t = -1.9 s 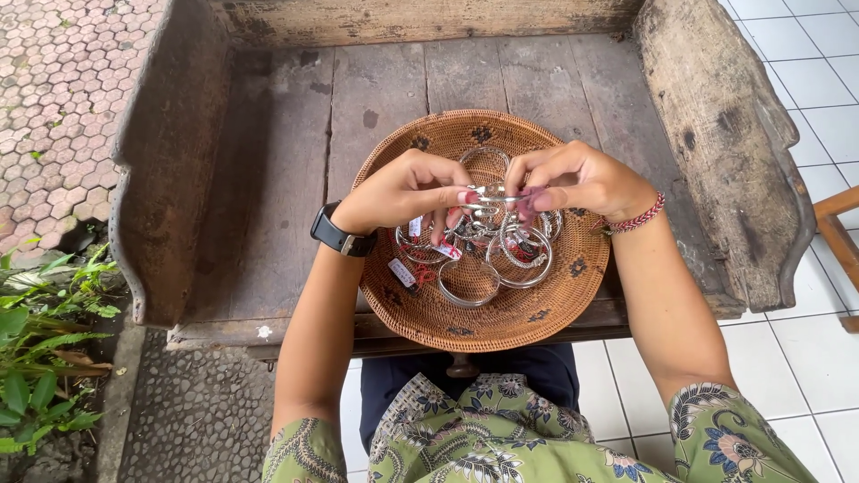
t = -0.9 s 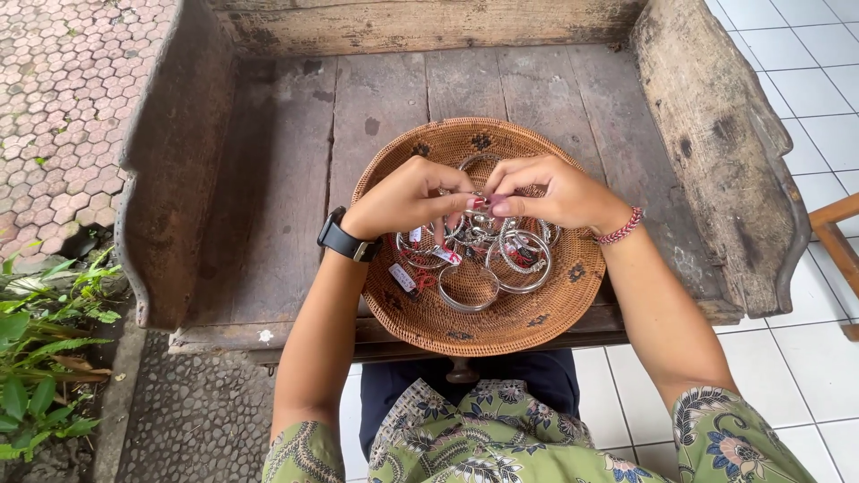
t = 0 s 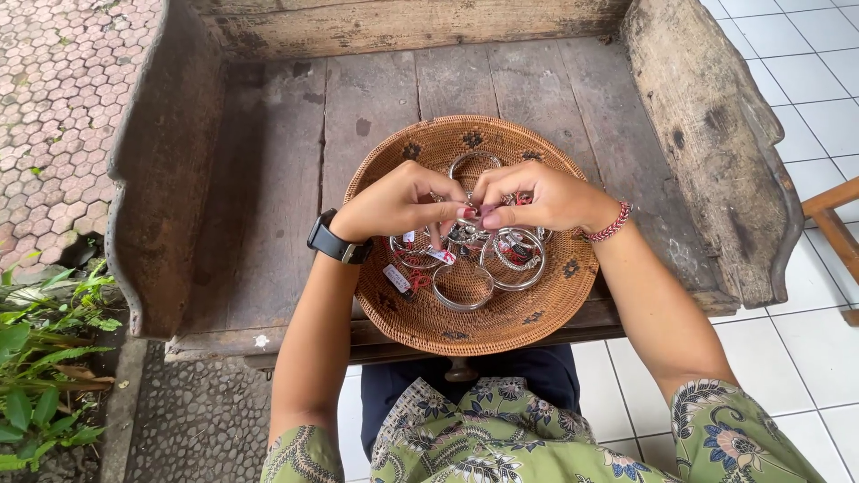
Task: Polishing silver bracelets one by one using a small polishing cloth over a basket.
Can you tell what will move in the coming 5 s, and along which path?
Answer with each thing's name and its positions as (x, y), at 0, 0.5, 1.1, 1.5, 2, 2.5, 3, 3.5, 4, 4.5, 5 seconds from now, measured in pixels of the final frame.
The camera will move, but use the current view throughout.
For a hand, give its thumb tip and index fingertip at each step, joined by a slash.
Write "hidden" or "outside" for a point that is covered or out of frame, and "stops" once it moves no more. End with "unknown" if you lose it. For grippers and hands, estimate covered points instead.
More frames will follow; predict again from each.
silver bangle bracelet: (475, 215) (478, 203) (480, 206) (482, 198) (483, 188) (493, 194) (483, 164) (478, 167) (480, 172) (483, 176) (475, 175)
small maroon polishing cloth: (489, 212) (520, 194) (513, 195) (484, 205) (509, 191) (520, 189) (502, 165) (497, 146) (513, 165) (503, 179) (500, 179)
left hand: (466, 214)/(462, 231) (447, 201)/(448, 218) (462, 204)/(461, 221) (467, 198)/(465, 215) (460, 198)/(462, 215) (454, 209)/(458, 223) (470, 196)/(478, 191) (464, 193)/(474, 202) (474, 203)/(457, 217) (473, 201)/(443, 216) (452, 174)/(425, 215)
right hand: (484, 223)/(495, 227) (516, 202)/(521, 215) (505, 206)/(514, 214) (478, 212)/(460, 180) (500, 197)/(462, 169) (541, 193)/(470, 173) (479, 195)/(473, 129) (500, 155)/(483, 120) (486, 197)/(473, 133) (493, 202)/(475, 151) (508, 180)/(485, 159)

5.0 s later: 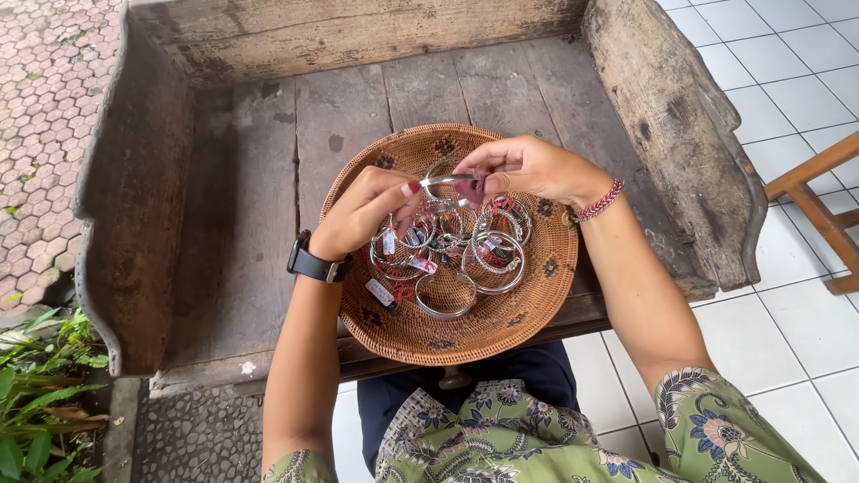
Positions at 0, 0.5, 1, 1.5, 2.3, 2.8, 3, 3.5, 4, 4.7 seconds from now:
silver bangle bracelet: (446, 185) (444, 207) (451, 209) (451, 200) (442, 167) (443, 173) (441, 189) (444, 190) (446, 196) (432, 230)
small maroon polishing cloth: (472, 186) (452, 215) (466, 220) (474, 207) (477, 158) (460, 177) (452, 190) (456, 194) (467, 196) (467, 221)
left hand: (422, 187)/(399, 229) (439, 199)/(404, 226) (442, 205)/(414, 231) (430, 196)/(410, 237) (413, 171)/(423, 186) (427, 175)/(429, 181) (433, 187)/(429, 194) (431, 189)/(428, 200) (432, 196)/(425, 208) (400, 249)/(399, 253)
right hand: (479, 187)/(457, 168) (453, 208)/(438, 202) (468, 226)/(434, 192) (483, 211)/(446, 200) (479, 151)/(451, 160) (458, 179)/(459, 185) (451, 194)/(458, 204) (453, 196)/(446, 203) (462, 199)/(459, 210) (465, 229)/(468, 237)

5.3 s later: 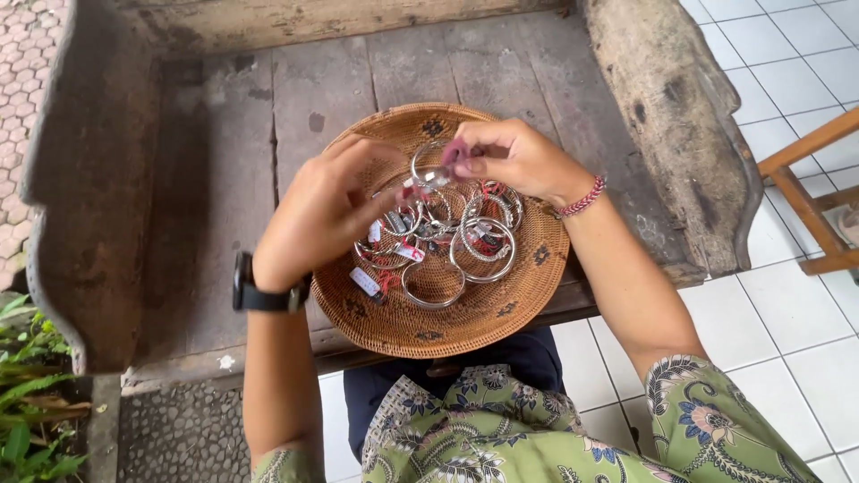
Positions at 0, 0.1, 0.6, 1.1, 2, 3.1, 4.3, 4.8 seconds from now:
silver bangle bracelet: (432, 169) (432, 152) (430, 164) (428, 171) (425, 198) (424, 205) (432, 189) (426, 196)
small maroon polishing cloth: (455, 156) (463, 139) (447, 159) (449, 167) (440, 203) (437, 207) (468, 185) (441, 192)
left hand: (406, 198)/(403, 167) (409, 176)/(409, 165) (409, 175)/(418, 186) (413, 179)/(422, 186) (420, 198)/(436, 200) (418, 206)/(434, 210) (408, 204)/(427, 204) (420, 205)/(436, 204)
right hand: (456, 172)/(452, 173) (451, 149)/(451, 155) (445, 159)/(434, 165) (446, 153)/(424, 180) (435, 197)/(434, 205) (440, 205)/(436, 208) (465, 184)/(463, 192) (441, 199)/(441, 199)

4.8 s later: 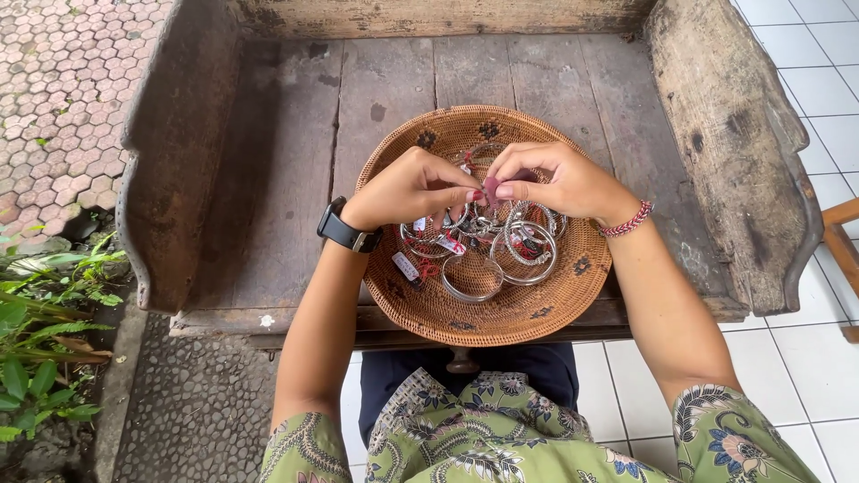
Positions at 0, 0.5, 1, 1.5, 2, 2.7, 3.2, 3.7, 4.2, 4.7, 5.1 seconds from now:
silver bangle bracelet: (481, 189) (491, 178) (490, 173) (500, 181) (504, 181) (498, 167) (491, 166) (488, 174) stops
small maroon polishing cloth: (495, 188) (525, 176) (519, 176) (514, 185) (529, 181) (539, 160) (524, 156) (518, 160) (521, 153) (516, 153) (514, 164)
left hand: (473, 197)/(488, 198) (465, 193)/(485, 194) (467, 188)/(486, 186) (471, 196)/(488, 196) (471, 203)/(491, 203) (468, 190)/(480, 205) (476, 201)/(476, 223) (477, 205)/(492, 222) (469, 214)/(487, 225) stops
right hand: (495, 195)/(493, 195) (523, 177)/(520, 183) (516, 175)/(511, 177) (519, 185)/(488, 140) (525, 189)/(487, 152) (539, 163)/(499, 133) (507, 177)/(494, 126) (495, 180)/(483, 132) (506, 150)/(493, 133) (503, 158)/(488, 129) (495, 173)/(483, 124)

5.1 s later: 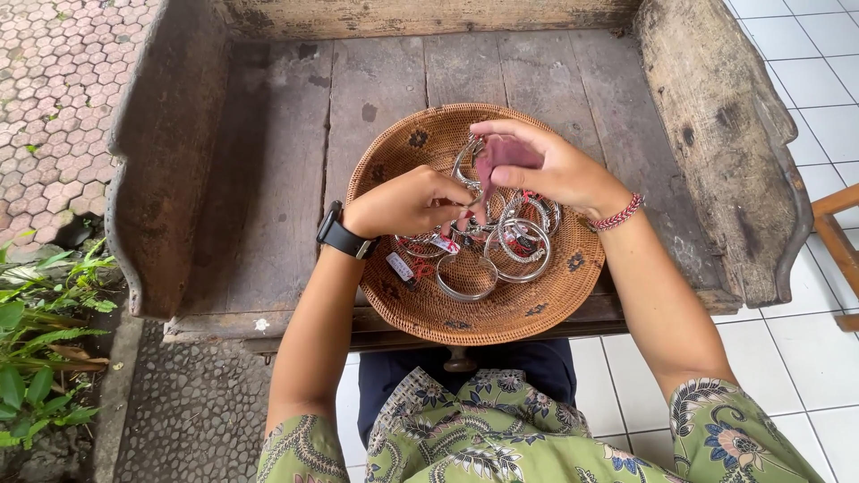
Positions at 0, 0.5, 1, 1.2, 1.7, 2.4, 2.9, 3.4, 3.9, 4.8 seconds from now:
silver bangle bracelet: (478, 172) (485, 171) (480, 169) (480, 172) (477, 173) (471, 174) (469, 155) (460, 163) stops
left hand: (463, 214)/(483, 225) (465, 213)/(470, 229) (461, 214)/(478, 226) (462, 213)/(474, 225) (481, 221)/(475, 233) (450, 199)/(478, 210) (445, 180)/(457, 196) (459, 175)/(455, 181) (461, 170)/(417, 184) (466, 164)/(438, 184)
right hand: (487, 169)/(474, 120) (504, 135)/(485, 126) (485, 190)/(473, 127) (485, 181)/(473, 120) (480, 187)/(469, 132) (485, 161)/(481, 127) (496, 155)/(490, 127) (482, 172)/(486, 159) (486, 171)/(477, 155) (483, 160)/(490, 172)

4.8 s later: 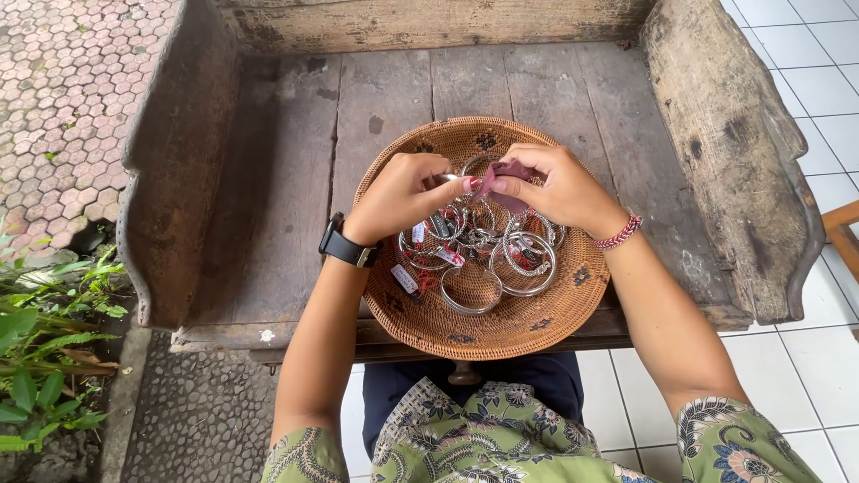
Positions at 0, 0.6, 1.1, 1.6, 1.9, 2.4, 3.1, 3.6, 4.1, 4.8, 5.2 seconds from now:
silver bangle bracelet: (462, 180) (471, 181) (473, 183) (477, 186) (478, 184) (480, 197) (467, 193) (466, 186) (468, 187) stops
small maroon polishing cloth: (507, 184) (508, 183) (508, 180) (513, 185) (514, 186) (519, 204) (505, 204) (501, 198) (503, 188) (507, 193) (507, 194)
left hand: (471, 181)/(444, 200) (469, 184)/(458, 195) (467, 187)/(460, 201) (470, 190)/(461, 204) (469, 191)/(463, 202) (471, 199)/(469, 206) (469, 202)/(465, 209) (466, 188)/(462, 195) (465, 191)/(460, 206) (471, 192)/(467, 213) (472, 191)/(449, 217)
right hand: (488, 178)/(495, 189) (488, 172)/(493, 187) (492, 174)/(500, 189) (492, 177)/(488, 195) (497, 174)/(495, 189) (500, 194)/(501, 210) (493, 191)/(504, 207) (489, 184)/(482, 199) (487, 181)/(491, 204) (492, 177)/(491, 202) (496, 179)/(487, 196)

